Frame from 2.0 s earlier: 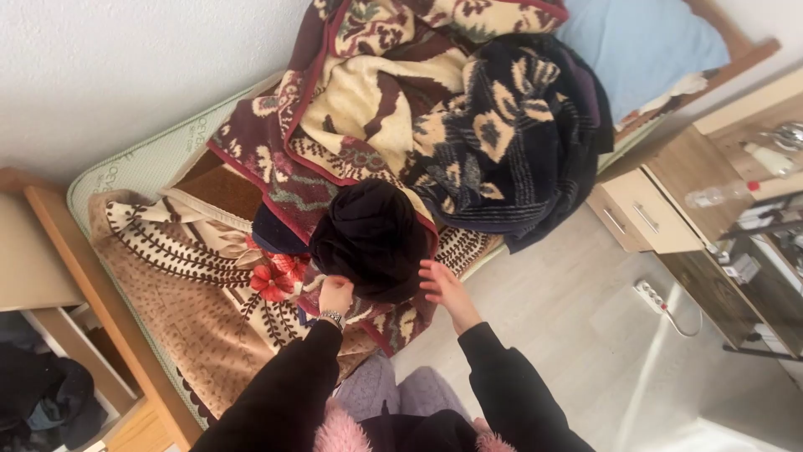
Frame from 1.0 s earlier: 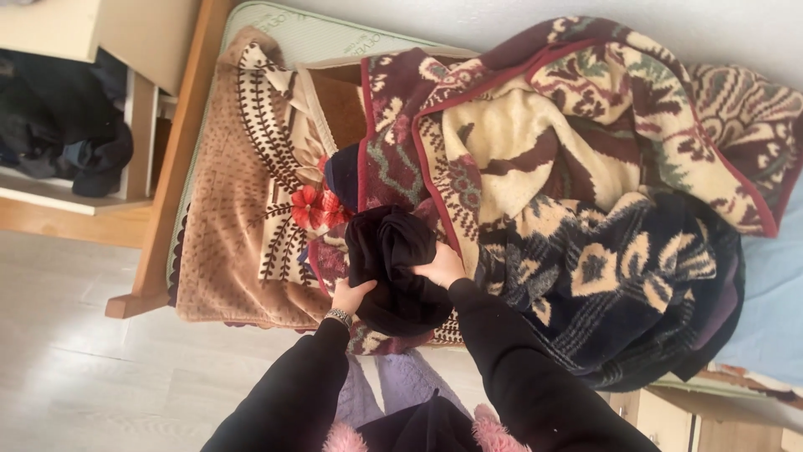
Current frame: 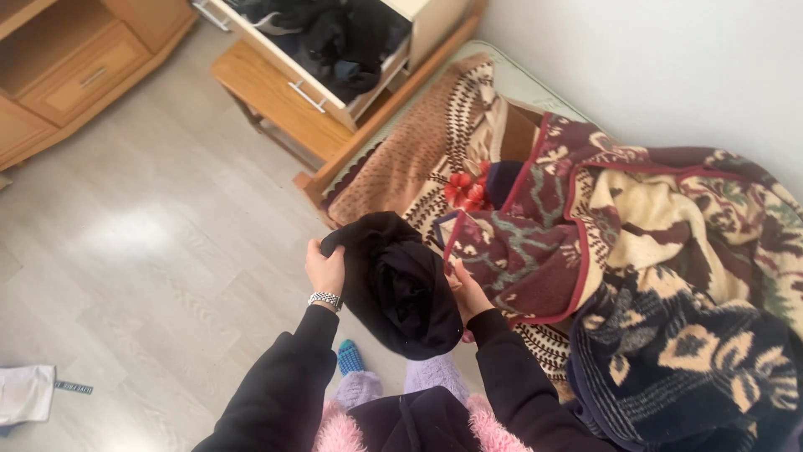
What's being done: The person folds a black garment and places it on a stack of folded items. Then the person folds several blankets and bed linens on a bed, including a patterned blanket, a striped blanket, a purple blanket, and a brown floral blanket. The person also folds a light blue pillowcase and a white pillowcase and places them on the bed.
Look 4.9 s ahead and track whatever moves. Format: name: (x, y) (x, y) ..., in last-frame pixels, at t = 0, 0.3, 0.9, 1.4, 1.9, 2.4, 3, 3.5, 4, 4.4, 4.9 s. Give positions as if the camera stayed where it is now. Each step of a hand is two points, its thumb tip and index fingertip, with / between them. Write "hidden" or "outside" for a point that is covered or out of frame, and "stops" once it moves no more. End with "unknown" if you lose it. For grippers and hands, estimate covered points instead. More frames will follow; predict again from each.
black pants: (397, 284) (343, 286) (311, 299) (300, 298) (303, 299) (295, 287) (312, 311) (303, 281) (294, 305) (274, 302) (283, 307)
left hand: (338, 247)/(331, 249) (308, 262)/(299, 264) (227, 307)/(226, 289) (257, 302)/(253, 286) (248, 325)/(241, 306) (223, 284)/(210, 288) (286, 287)/(282, 233) (268, 260)/(271, 241) (250, 258)/(262, 259) (249, 257)/(270, 256) (190, 257)/(221, 255)
right hand: (455, 260)/(425, 269) (385, 280)/(402, 264) (408, 262)/(400, 246) (376, 249)/(386, 220) (413, 230)/(412, 222) (415, 237)/(402, 222) (343, 256)/(334, 249) (380, 233)/(375, 232) (347, 241)/(335, 246) (323, 285)/(313, 281) (413, 236)/(378, 244)

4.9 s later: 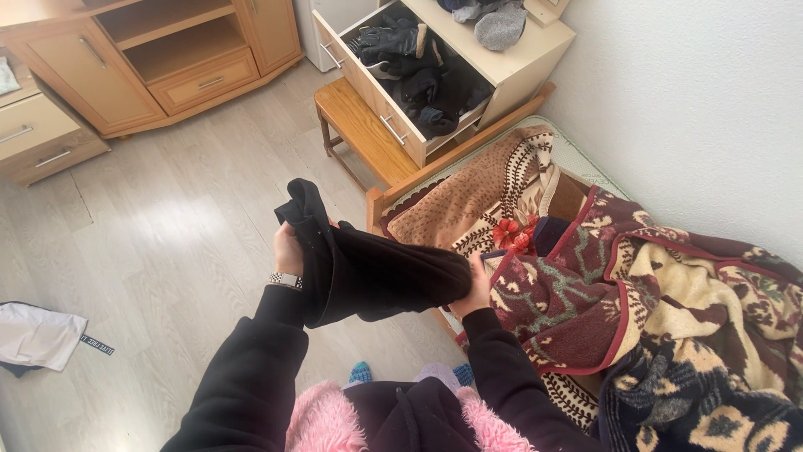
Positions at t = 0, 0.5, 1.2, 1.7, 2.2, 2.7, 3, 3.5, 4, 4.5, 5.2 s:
black pants: (370, 270) (381, 265) (402, 278) (406, 277) (400, 288) (406, 280) (415, 271) (449, 275) (457, 283) (470, 318) (427, 373)
left hand: (305, 213)/(329, 217) (300, 197)/(317, 197) (367, 230)/(376, 230) (301, 217)/(312, 215) (325, 205)/(329, 207) (398, 216)/(403, 222) (344, 200)/(348, 202) (400, 251)/(438, 238) (381, 242)/(405, 250) (406, 280)/(388, 275) (308, 312)/(309, 304)
right hand: (476, 246)/(443, 248) (517, 280)/(505, 260) (467, 284)/(462, 261) (577, 299)/(577, 294) (540, 334)/(547, 329) (435, 287)/(435, 285) (463, 289)/(477, 284) (538, 253)/(549, 251) (558, 268)/(571, 266) (614, 315)/(629, 313) (565, 385)/(568, 378)

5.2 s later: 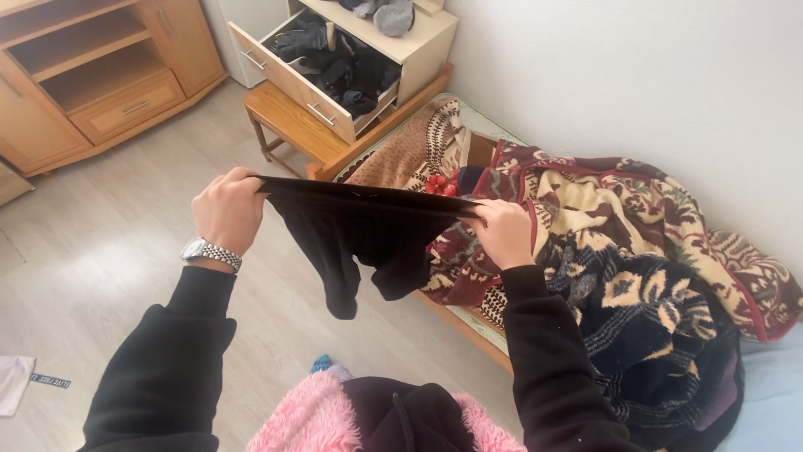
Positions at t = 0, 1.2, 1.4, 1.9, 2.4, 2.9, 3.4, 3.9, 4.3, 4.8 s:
black pants: (364, 229) (291, 233) (305, 227) (342, 218) (357, 235) (369, 256) (378, 252) (383, 261) (402, 253) (415, 241)
left hand: (262, 195)/(262, 191) (193, 190)/(195, 186) (211, 183)/(210, 179) (264, 188)/(249, 156) (265, 184)/(265, 188) (396, 184)/(391, 184) (414, 195)/(408, 180) (408, 219)/(414, 187) (414, 194)/(411, 197) (413, 164)/(406, 168)
right hand: (464, 218)/(466, 213) (390, 209)/(402, 206) (412, 203)/(420, 199) (454, 196)/(462, 179) (486, 217)/(488, 204) (402, 182)/(404, 188) (443, 195)/(410, 184) (416, 212)/(445, 202) (503, 226)/(503, 224) (480, 260)/(458, 261)

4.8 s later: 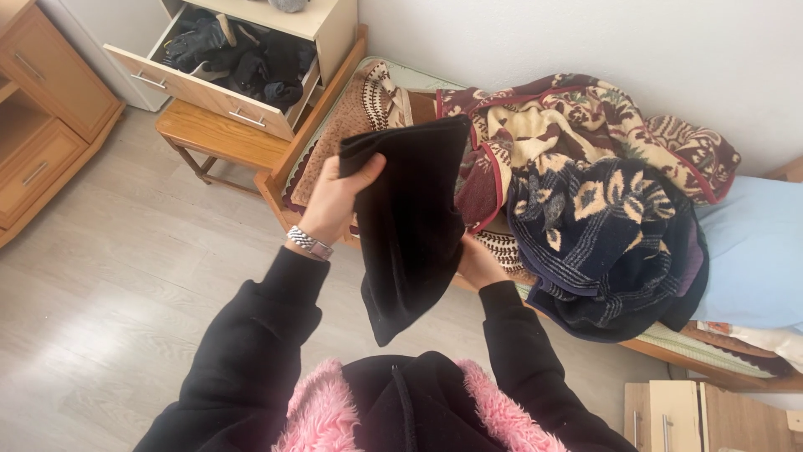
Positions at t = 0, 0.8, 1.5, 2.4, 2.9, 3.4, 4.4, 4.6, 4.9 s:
black pants: (408, 220) (415, 193) (428, 250) (422, 237) (405, 237) (392, 235) (357, 271) (361, 265) (360, 248)
left hand: (391, 146)/(384, 152) (379, 140)/(379, 143) (401, 229)/(394, 212) (384, 184)/(386, 198) (390, 204)/(385, 194) (385, 219)/(377, 191) (385, 248)/(390, 227) (347, 252)/(366, 210) (350, 233)/(356, 215)
right hand: (471, 216)/(449, 223) (486, 246)/(488, 209) (469, 225)/(470, 216) (478, 203)/(474, 203) (446, 219)/(445, 207) (422, 216)/(423, 187) (376, 247)/(376, 235) (362, 253)/(356, 238) (394, 231)/(382, 216)

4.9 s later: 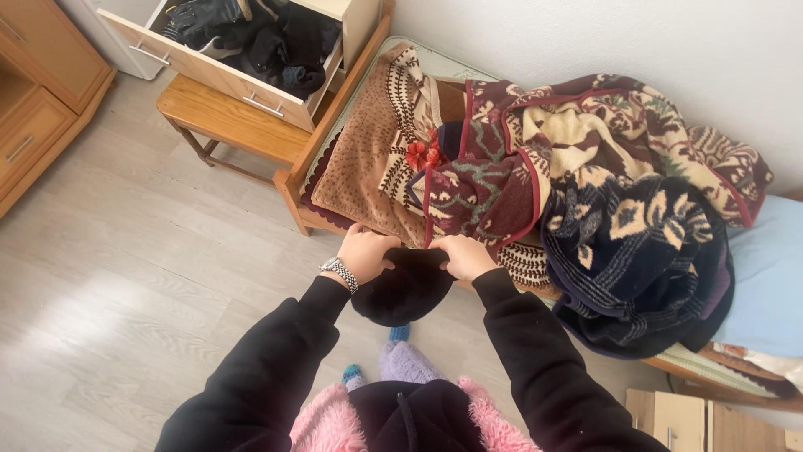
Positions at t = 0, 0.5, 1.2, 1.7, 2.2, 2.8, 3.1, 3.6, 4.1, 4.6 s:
black pants: (401, 284) (405, 164) (380, 163) (380, 163) (379, 165) (377, 173) (377, 180) (375, 202) (300, 238) (103, 289)
left hand: (390, 266)/(397, 246) (387, 137)/(384, 120) (369, 208)/(371, 199) (370, 199)/(371, 192) (368, 153)/(369, 149) (367, 165)/(339, 160) (368, 182)/(354, 187) (368, 204)/(357, 216) (290, 244)/(283, 247) (86, 306)/(87, 308)
right hand: (440, 267)/(426, 248) (452, 121)/(438, 118) (430, 199)/(416, 198) (422, 198)/(418, 189) (398, 162)/(403, 142) (390, 179)/(411, 181) (386, 172)/(394, 182) (383, 175)/(391, 189) (298, 197)/(311, 211) (61, 254)/(95, 263)

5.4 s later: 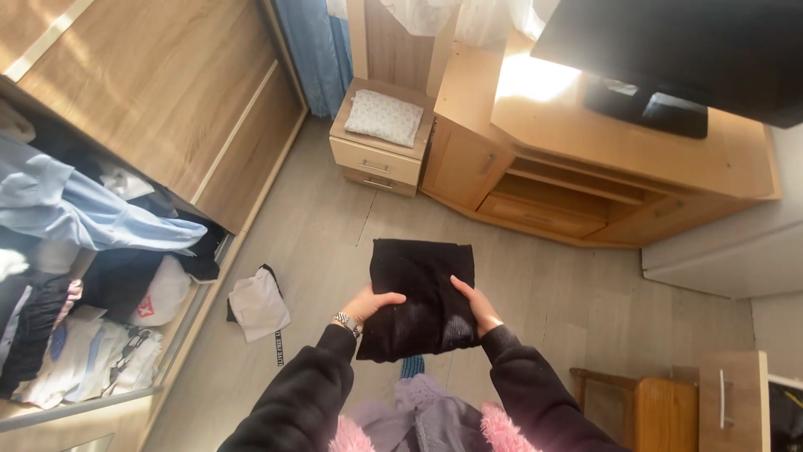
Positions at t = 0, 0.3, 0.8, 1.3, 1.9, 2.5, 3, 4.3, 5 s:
black pants: (420, 298) (403, 235) (377, 139) (385, 116) (384, 110) (382, 102) (382, 102) hidden hidden
left hand: (406, 300)/(395, 285) (388, 235)/(376, 231) (364, 123)/(359, 125) (367, 100)/(359, 102) (364, 125)/(354, 122) (394, 114)/(395, 110) (439, 211)/(450, 209) outside outside
right hand: (442, 275)/(442, 285) (428, 213)/(431, 222) (398, 124)/(404, 138) (415, 124)/(420, 131) (409, 95)/(410, 98) (420, 103)/(417, 103) (456, 216)/(457, 212) outside outside

